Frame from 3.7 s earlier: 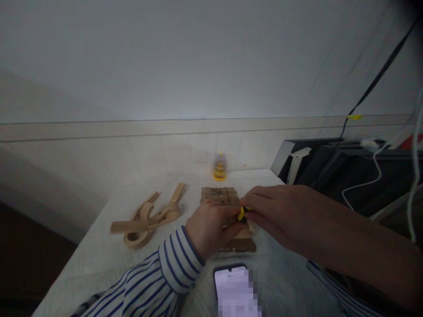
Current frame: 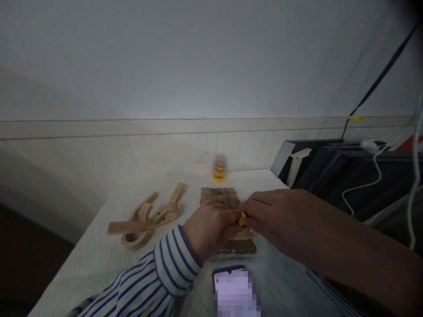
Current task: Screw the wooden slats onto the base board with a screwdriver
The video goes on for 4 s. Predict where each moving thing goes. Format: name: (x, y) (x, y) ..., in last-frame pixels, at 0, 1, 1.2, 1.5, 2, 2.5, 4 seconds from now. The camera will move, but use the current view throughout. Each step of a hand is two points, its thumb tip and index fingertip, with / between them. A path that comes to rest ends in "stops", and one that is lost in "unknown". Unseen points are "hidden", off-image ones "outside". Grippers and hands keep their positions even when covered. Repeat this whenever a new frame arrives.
right hand: (256, 217)/(250, 223) (255, 220)/(247, 221) (256, 218)/(248, 222) (255, 217)/(249, 222) (250, 217)/(248, 220) (246, 217)/(243, 218) (249, 215)/(250, 220)

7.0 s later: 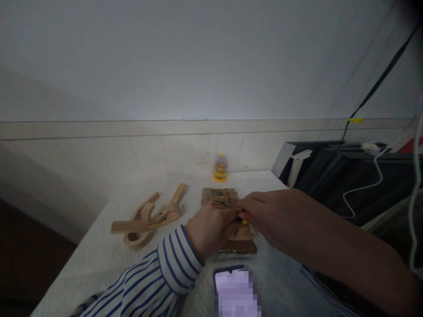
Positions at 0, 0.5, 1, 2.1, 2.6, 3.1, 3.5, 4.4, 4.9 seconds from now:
left hand: (242, 224)/(243, 229) (244, 226)/(241, 225) (244, 226)/(241, 228) (242, 225)/(240, 229) (244, 227)/(243, 230) (245, 226)/(244, 229) (235, 232)/(235, 231) (236, 232)/(240, 241) (232, 235)/(233, 238)
right hand: (257, 215)/(251, 222) (254, 215)/(250, 221) (257, 218)/(248, 216) (259, 215)/(250, 217) (261, 218)/(250, 221) (261, 218)/(244, 219) (256, 214)/(244, 219) (263, 211)/(238, 212) (260, 212)/(238, 214)

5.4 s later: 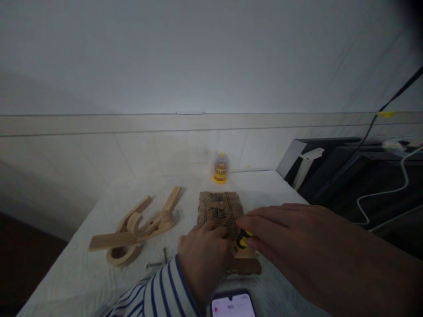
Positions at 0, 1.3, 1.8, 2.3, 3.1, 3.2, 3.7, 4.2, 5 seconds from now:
yellow and black screwdriver: (243, 239) (243, 230) stops
left hand: (232, 250)/(231, 253) (245, 240)/(239, 245) (248, 242)/(248, 252) (249, 241)/(246, 244) (247, 243)/(248, 247) (247, 244)/(249, 247) (245, 244)/(246, 253) (249, 244)/(247, 249) (248, 246)/(250, 249)
right hand: (267, 244)/(252, 248) (260, 237)/(249, 241) (255, 236)/(249, 239) (248, 244)/(248, 234) (261, 238)/(255, 243) (261, 236)/(256, 243) (259, 236)/(253, 239) (256, 238)/(254, 242) (262, 239)/(252, 243)

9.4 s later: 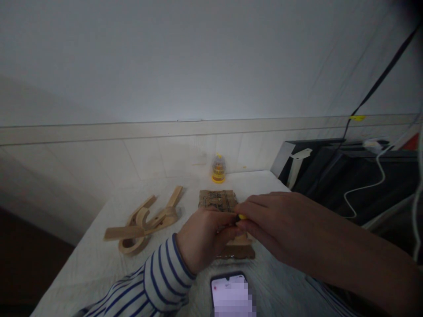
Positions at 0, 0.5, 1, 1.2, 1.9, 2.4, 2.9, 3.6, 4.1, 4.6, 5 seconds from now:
left hand: (242, 227)/(239, 238) (242, 228)/(240, 238) (242, 229)/(241, 234) (242, 229)/(242, 228) (242, 227)/(239, 231) (242, 228)/(241, 234) (242, 227)/(239, 237) (243, 228)/(240, 232) (241, 230)/(240, 233) stops

